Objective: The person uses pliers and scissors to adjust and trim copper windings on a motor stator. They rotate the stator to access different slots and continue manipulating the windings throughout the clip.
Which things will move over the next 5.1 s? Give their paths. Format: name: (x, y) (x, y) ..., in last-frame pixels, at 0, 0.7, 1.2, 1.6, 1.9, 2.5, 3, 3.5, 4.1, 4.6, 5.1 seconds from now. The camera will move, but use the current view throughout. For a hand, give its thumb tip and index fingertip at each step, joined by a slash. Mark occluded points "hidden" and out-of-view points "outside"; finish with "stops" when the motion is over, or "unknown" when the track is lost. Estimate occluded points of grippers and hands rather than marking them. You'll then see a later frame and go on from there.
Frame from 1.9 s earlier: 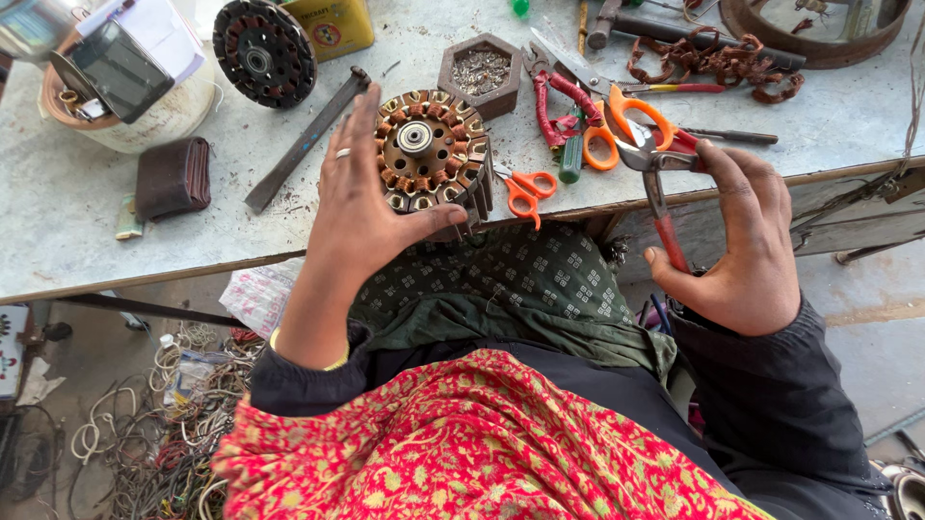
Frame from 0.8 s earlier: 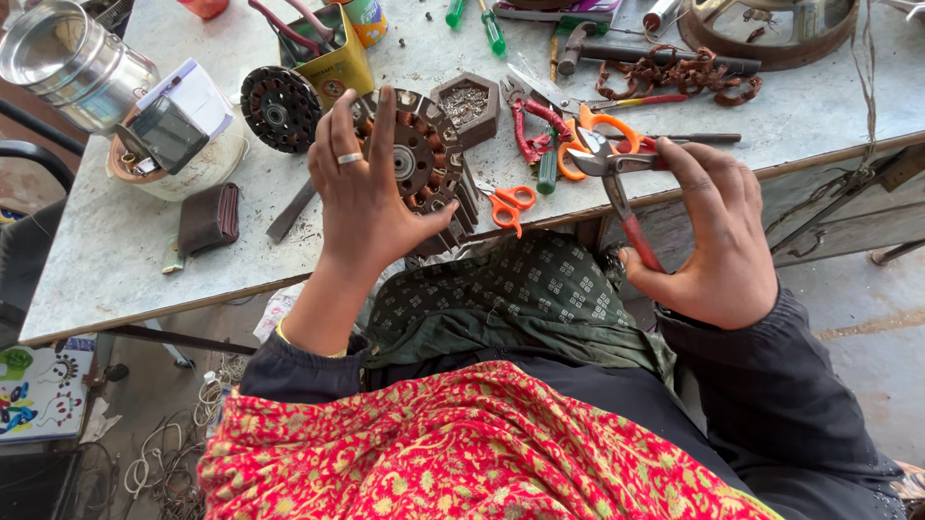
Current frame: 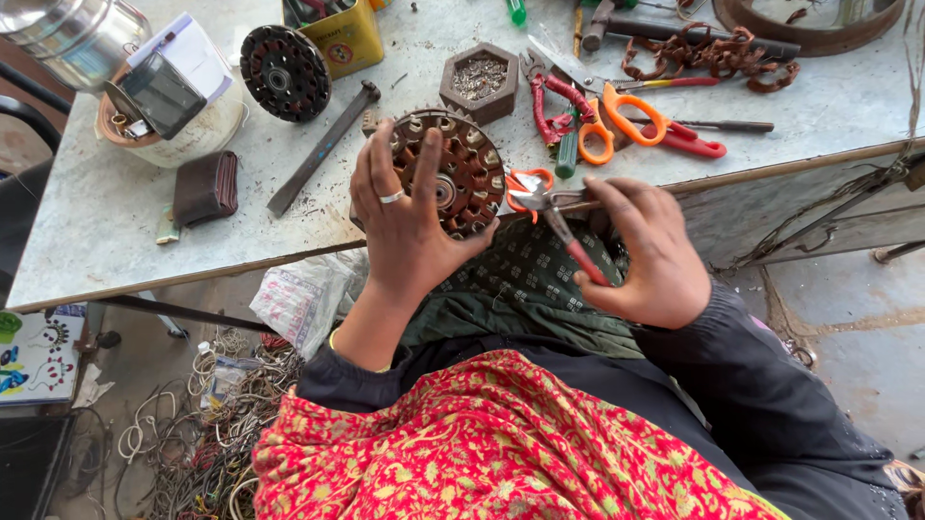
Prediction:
copper-wound motor stator with shaft: (437, 176) (442, 179) (444, 169) (448, 163) (452, 160) (458, 166) (450, 168) (450, 161) (454, 171) (447, 174) (465, 182)
red-handled cutting pliers: (562, 220) (548, 235) (526, 264) (544, 252) (542, 247) (559, 258) (548, 262) (531, 255) (535, 264) (534, 260) (567, 268)
left hand: (494, 220)/(432, 133) (423, 152)/(395, 103) (443, 125)/(441, 112) (442, 112)/(437, 107) (440, 112)/(437, 107) (460, 126)/(443, 94) (457, 127)/(457, 103) (445, 120)/(445, 95) (430, 107)/(446, 98) (427, 107)/(447, 106) (468, 101)/(477, 98)
right hand: (585, 279)/(593, 181) (562, 294)/(561, 202) (557, 324)/(539, 236) (573, 296)/(547, 244) (575, 282)/(552, 262) (582, 309)/(567, 247) (575, 310)/(548, 250) (564, 288)/(529, 255) (563, 319)/(532, 275) (542, 293)/(522, 273) (558, 295)/(583, 300)

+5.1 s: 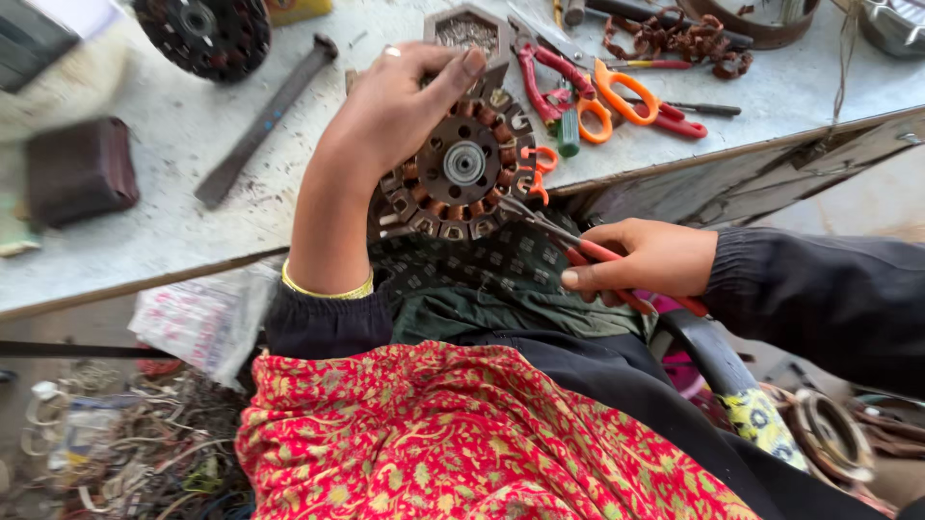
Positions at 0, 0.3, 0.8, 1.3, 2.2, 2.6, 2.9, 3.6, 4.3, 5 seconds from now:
copper-wound motor stator with shaft: (460, 162) (477, 145) (470, 152) (450, 174) (457, 133) (433, 132) (418, 138) (411, 139) (416, 128) (430, 122)
red-handled cutting pliers: (581, 251) (581, 238) (581, 236) (560, 259) (586, 222) (663, 135) (657, 71) (647, 61) stops
large orange-handled scissors: (597, 79) (597, 79) (597, 79) (597, 79) (597, 79) (597, 79) (597, 79) (588, 54) (630, 83) (656, 228)
left hand: (477, 63)/(466, 63) (495, 47)/(469, 80) (490, 51)/(462, 82) (472, 70)/(455, 81) (445, 33)/(443, 81) (402, 39)/(402, 69) (388, 53)/(389, 79) (387, 55)/(388, 78) (381, 43)/(388, 63) (395, 36)/(398, 66)
right hand: (567, 281)/(583, 283) (573, 270)/(587, 276) (603, 275)/(589, 270) (584, 298)/(571, 295) (608, 277)/(553, 242) (666, 167)/(670, 106) (652, 107)/(664, 34) (615, 101)/(616, 81) (642, 113)/(627, 100) (717, 254)/(679, 251)

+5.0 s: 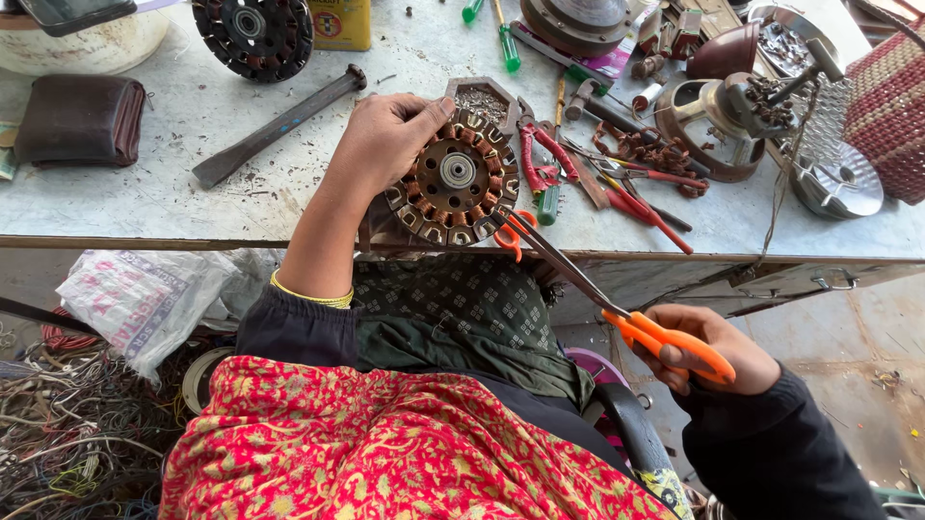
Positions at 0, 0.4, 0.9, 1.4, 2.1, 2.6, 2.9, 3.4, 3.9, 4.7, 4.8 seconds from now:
large orange-handled scissors: (619, 313) (615, 307) (583, 321) (596, 304) (556, 328) (568, 288) (561, 318) (559, 319) (559, 315) (638, 278) (643, 244)
left hand: (449, 104)/(439, 124) (460, 107)/(449, 129) (465, 112)/(454, 123) (465, 116)/(458, 129) (465, 111)/(459, 131) (457, 101)/(449, 133) (455, 103)/(449, 130) (452, 101)/(447, 128) (457, 114)/(448, 126) (434, 94)/(423, 122) (438, 91)/(424, 128)
right hand: (663, 347)/(630, 338) (654, 350)/(633, 339) (596, 366)/(593, 356) (600, 352)/(616, 341) (575, 369)/(566, 360) (559, 317)/(589, 321) (560, 355)/(559, 352) (561, 356)/(558, 348) (575, 359)/(558, 348) (631, 325)/(628, 310) (642, 291)/(638, 273)

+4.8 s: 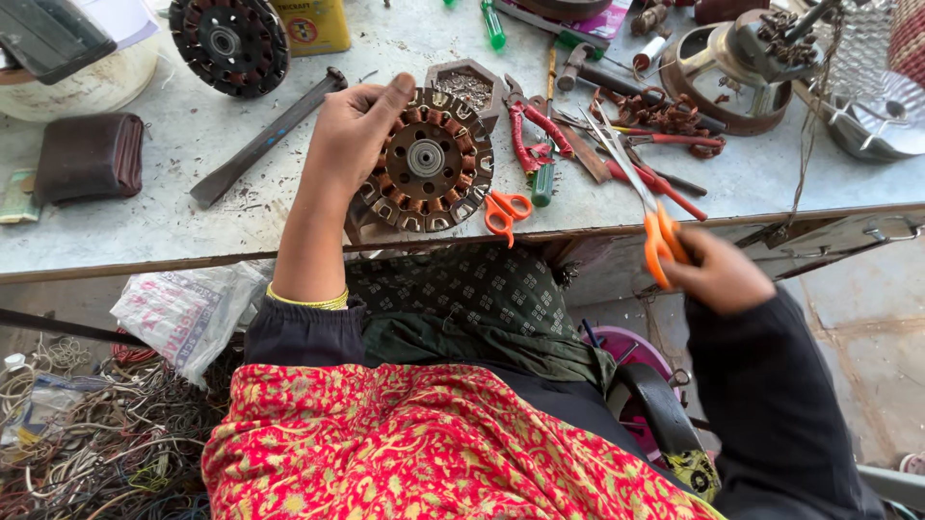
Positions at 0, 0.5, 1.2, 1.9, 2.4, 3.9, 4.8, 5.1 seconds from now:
copper-wound motor stator with shaft: (425, 160) (422, 161) (424, 155) (429, 154) (431, 153) (438, 154) (437, 140) (429, 156)
large orange-handled scissors: (653, 212) (619, 158) stops
small orange-handled scissors: (502, 211) (502, 211) (532, 224) (505, 265) (501, 248) (514, 251) (532, 295) (572, 190)
left hand: (409, 81)/(406, 120) (421, 104)/(410, 112) (425, 100)/(402, 100) (438, 103)/(414, 99) (444, 101)/(407, 90) (449, 104)/(428, 95) (432, 90)/(414, 93) (420, 97)/(397, 64)
right hand: (657, 262)/(653, 243) (552, 202)/(552, 188) (543, 227)/(544, 202) (533, 279)/(516, 261) (515, 278)/(513, 233) (506, 273)/(512, 264) (532, 333)/(521, 261) (547, 196)/(596, 150)

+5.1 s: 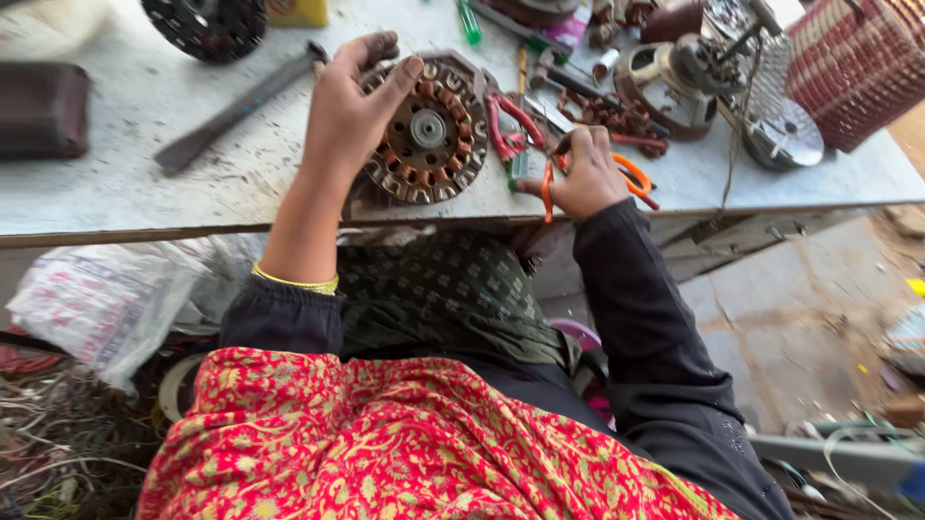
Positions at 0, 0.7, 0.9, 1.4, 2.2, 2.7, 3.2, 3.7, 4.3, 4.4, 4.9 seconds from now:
copper-wound motor stator with shaft: (425, 133) (426, 134) (426, 134) (426, 134) (417, 137) (427, 94) (390, 89) (406, 120) (388, 119) (379, 119) (371, 122)
small orange-handled scissors: (548, 181) (530, 197) (530, 186) (530, 163) (466, 178) stops
left hand: (421, 71)/(389, 38) (557, 227)/(543, 152) (539, 201)/(543, 163) (522, 172)/(511, 143) (407, 205)/(416, 154) (396, 127)/(398, 79) (371, 120)/(361, 72) (393, 176)/(399, 126) (382, 127)/(353, 80) (383, 127)/(358, 84) (352, 82)/(330, 48)
right hand: (520, 187)/(568, 145) (537, 202)/(537, 200) (503, 211)/(519, 198) (544, 190)/(549, 175) (512, 192)/(521, 172) (507, 191)/(520, 172) (509, 193)/(522, 172) (516, 194)/(522, 169) (512, 193)/(515, 169) stops

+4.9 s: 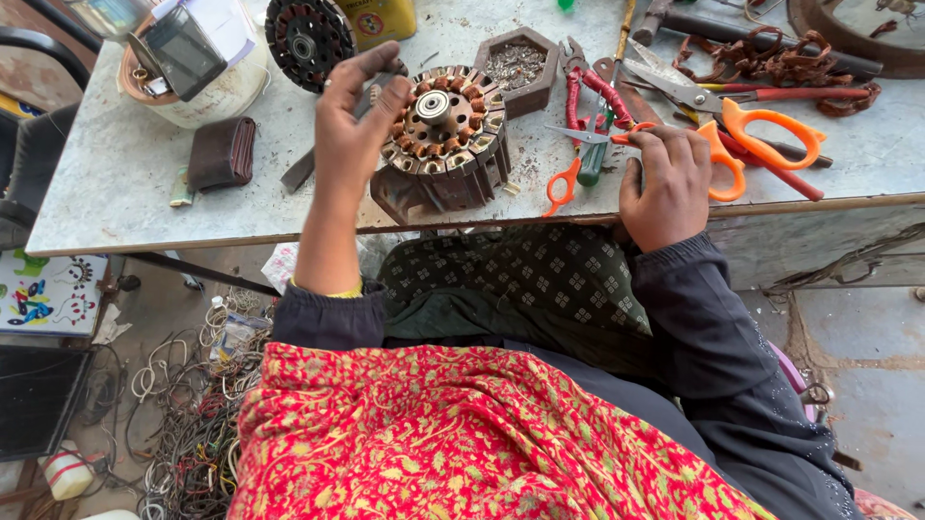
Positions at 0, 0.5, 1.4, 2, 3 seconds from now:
copper-wound motor stator with shaft: (442, 118) (442, 116) (427, 76) (387, 274) (505, 337)
left hand: (408, 88)/(400, 58) (424, 120)/(392, 70) (456, 165)/(376, 8) (281, 317)/(387, 207) (418, 327)/(493, 320)
right hand: (634, 164)/(634, 135) (633, 162)/(633, 134) (635, 158)/(641, 134) (646, 172)/(642, 151) (664, 159)/(662, 136)

